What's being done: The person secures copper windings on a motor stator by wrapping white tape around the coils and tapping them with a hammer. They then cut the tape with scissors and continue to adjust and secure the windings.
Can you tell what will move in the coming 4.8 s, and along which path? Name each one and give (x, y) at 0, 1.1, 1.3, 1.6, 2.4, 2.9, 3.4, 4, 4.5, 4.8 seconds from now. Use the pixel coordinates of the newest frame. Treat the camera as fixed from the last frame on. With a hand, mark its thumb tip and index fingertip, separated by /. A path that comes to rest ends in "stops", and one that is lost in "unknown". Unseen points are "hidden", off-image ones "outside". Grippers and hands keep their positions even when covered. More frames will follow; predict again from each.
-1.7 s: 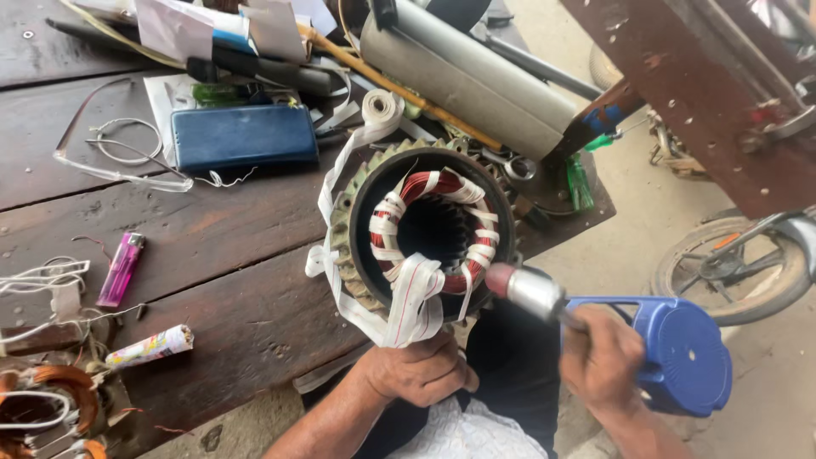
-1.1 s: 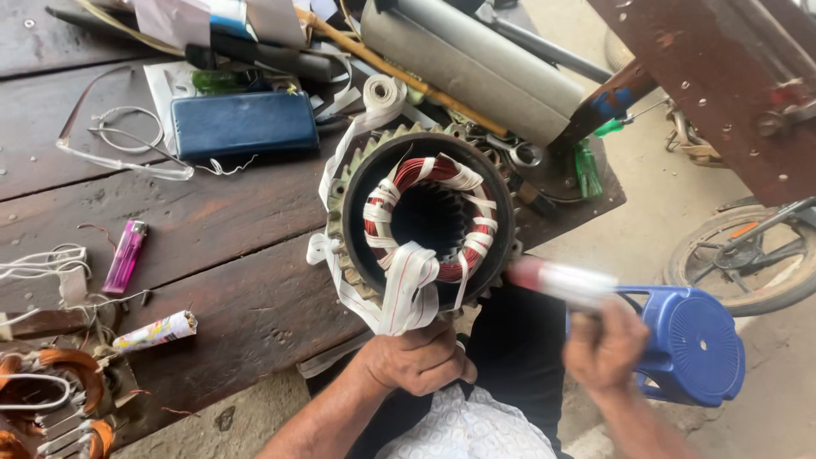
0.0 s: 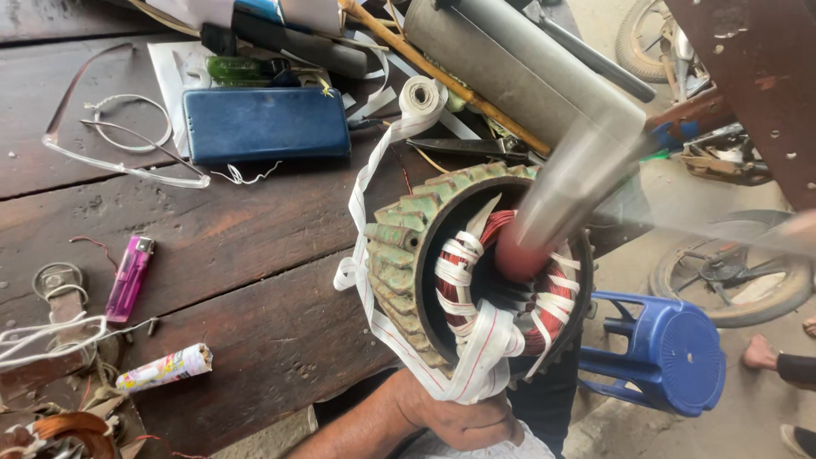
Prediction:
red-tipped metal hammer: (625, 214) (588, 336) (650, 423) (591, 354) (558, 256) (566, 261) stops
green motor stator with red copper windings: (482, 270) (486, 264) (487, 263) (499, 275) stops
narrow white binding tape strip: (541, 353) (500, 332) (492, 329) (476, 327) (521, 393) outside outside outside (583, 457) outside
wide white tape with red stripe: (482, 351) (482, 351) (482, 351) (482, 351) (482, 351) (482, 351) (467, 375) (463, 376) (456, 363) (447, 363)
left hand: (522, 434)/(489, 418) (518, 413)/(482, 405) (519, 407)/(478, 406) (513, 410)/(473, 407) outside outside (495, 322)/(471, 310) (514, 283)/(462, 299) (492, 304)/(480, 282) (499, 285)/(489, 285)
right hand: (737, 311)/(715, 298) (684, 377)/(687, 351) (632, 369)/(645, 345) (593, 358)/(614, 346) (599, 311)/(622, 297) (573, 420)/(587, 414) (574, 393)/(585, 400) (576, 390)/(590, 402) (565, 386)/(581, 398) (572, 389)/(586, 398)

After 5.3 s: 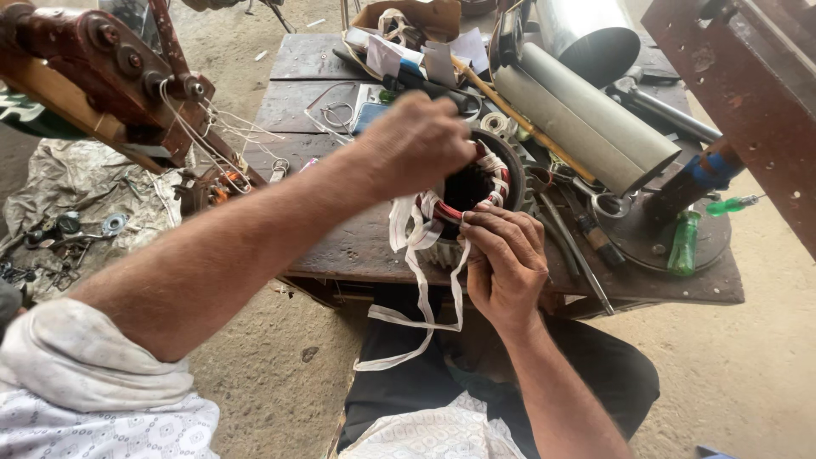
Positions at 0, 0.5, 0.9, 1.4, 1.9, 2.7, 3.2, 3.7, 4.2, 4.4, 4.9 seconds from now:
narrow white binding tape strip: (456, 296) (454, 297) (455, 280) (449, 289) (456, 280) (461, 290) (467, 319) (464, 317) (442, 300) (439, 299) (427, 269)
wide white tape with red stripe: (413, 217) (414, 206) (415, 210) (421, 236) (435, 243) (405, 221) (407, 239) (352, 188) (417, 226) (395, 214) (340, 179)
left hand: (444, 145)/(437, 143) (426, 257)/(399, 256) (468, 388)/(467, 356) (434, 184)/(430, 182) (476, 193)/(464, 198) (439, 197)/(436, 197) (430, 195)/(414, 177) (318, 162)/(309, 166) (424, 197)/(431, 184) (399, 193)/(414, 194) (257, 127)/(257, 126)

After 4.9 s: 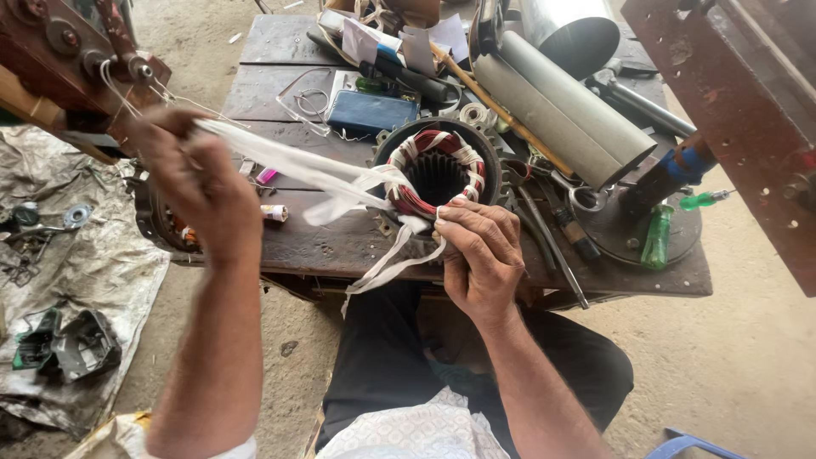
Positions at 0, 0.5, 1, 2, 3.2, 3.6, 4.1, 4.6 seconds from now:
narrow white binding tape strip: (402, 266) (396, 271) (395, 281) (390, 285) (417, 272) (398, 280) (382, 309) (390, 284)
wide white tape with red stripe: (312, 172) (387, 198) (255, 192) (254, 181) (333, 236) (333, 236) (353, 242) hidden
left hand: (220, 114)/(220, 114) (397, 183)/(406, 178) (53, 97)/(67, 79) (50, 50)/(28, 37) (395, 268)/(384, 263) (329, 319)/(333, 313) (418, 187)/(419, 162) unknown

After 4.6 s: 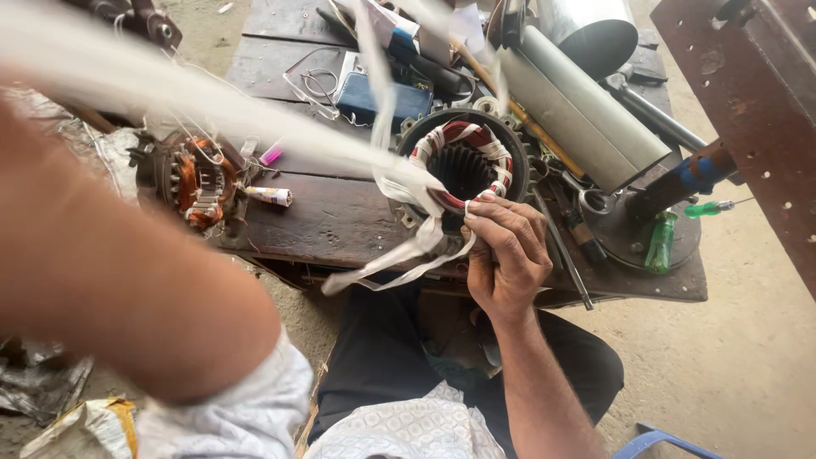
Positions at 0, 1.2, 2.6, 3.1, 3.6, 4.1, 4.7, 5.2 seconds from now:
narrow white binding tape strip: (408, 275) (409, 273) (425, 273) (434, 270) (433, 269) (431, 267) (413, 146) (423, 205)
wide white tape with red stripe: hidden (359, 177) hidden (363, 173) (330, 195) (353, 179) (329, 181) (329, 181)
right hand: (469, 221)/(470, 219) (464, 219)/(466, 219) (463, 218)/(468, 217) (465, 217)/(468, 217) (465, 219)/(466, 218) (469, 216)/(471, 216) (467, 211)/(470, 207) (455, 197)/(453, 191)

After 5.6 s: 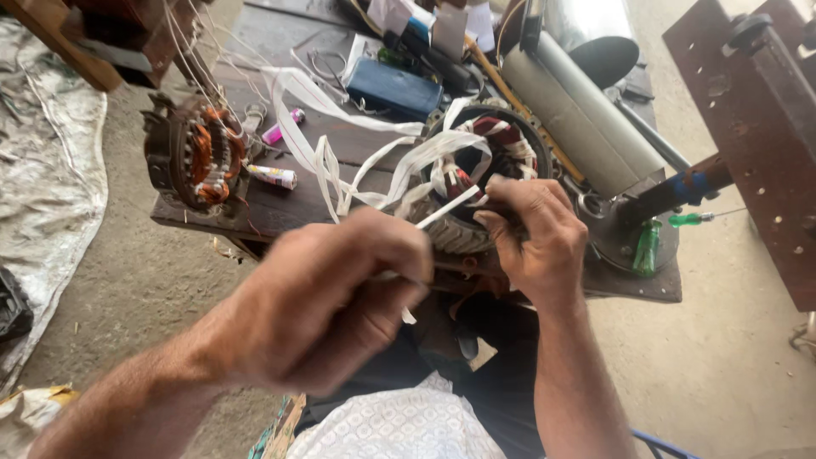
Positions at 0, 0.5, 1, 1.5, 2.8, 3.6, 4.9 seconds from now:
red-tipped metal hammer: (593, 251) (593, 251) (568, 238) (555, 232) (627, 290) (582, 295) (685, 129)
green motor stator with red copper windings: (485, 170) (491, 164) (500, 159) (500, 159) (492, 151) (491, 148) (481, 150)
narrow white binding tape strip: (446, 208) (477, 229) (493, 223) (468, 213) (482, 209) stops
left hand: (402, 279)/(406, 274) (471, 270)/(480, 270) (478, 268)/(466, 272) (438, 247)/(430, 271) (437, 240)/(441, 270) (420, 222)/(419, 263) (421, 229)/(425, 265)
right hand: (479, 210)/(496, 182) (518, 186)/(530, 164) (579, 183)/(583, 168) (546, 242)/(559, 229) (600, 310)/(576, 303) (584, 327)/(586, 327) (679, 261)/(677, 285)

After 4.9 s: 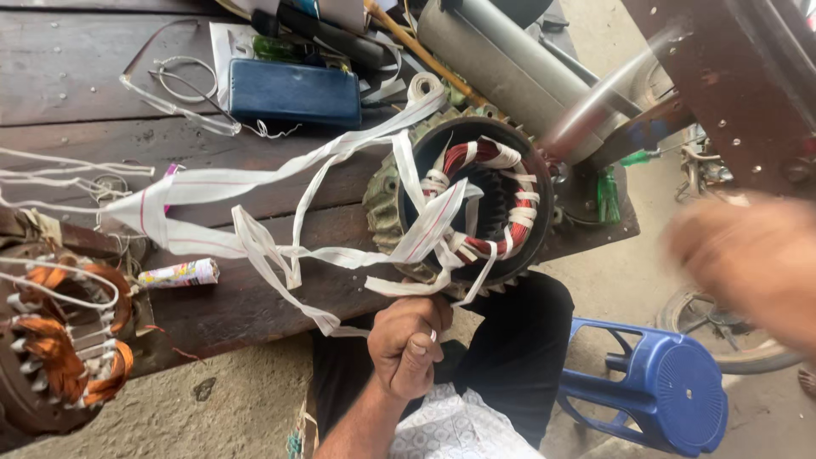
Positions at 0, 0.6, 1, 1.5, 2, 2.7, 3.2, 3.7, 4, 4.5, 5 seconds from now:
red-tipped metal hammer: (657, 89) (763, 73) (591, 247) (717, 352) (584, 299) (616, 333) (577, 199) (602, 264) stops
narrow white binding tape strip: (479, 278) (485, 275) (489, 280) (494, 271) (489, 274) (485, 273) (486, 287) (510, 336) (548, 380) (504, 378) (517, 387)
wide white tape with red stripe: (252, 223) (252, 223) (252, 223) (252, 223) (252, 223) (252, 223) (252, 223) (252, 223) (252, 223) (378, 189) (374, 106)
left hand: (427, 340)/(432, 354) (433, 335)/(429, 350) (435, 337)/(428, 354) (447, 339)/(432, 351) (443, 334)/(428, 350) (439, 337)/(426, 353) (452, 340)/(436, 356) (531, 450)/(480, 438) outside (442, 262)/(445, 216) (418, 53)/outside
right hand: (672, 247)/(668, 265) (662, 230)/(669, 260) (663, 278)/(656, 278) (673, 319)/(669, 310) (607, 298)/(612, 292) (585, 305)/(595, 293) (587, 227)/(593, 221) (541, 315)/(568, 304) (521, 303)/(538, 294) (526, 297)/(541, 290) (530, 301)/(540, 295)

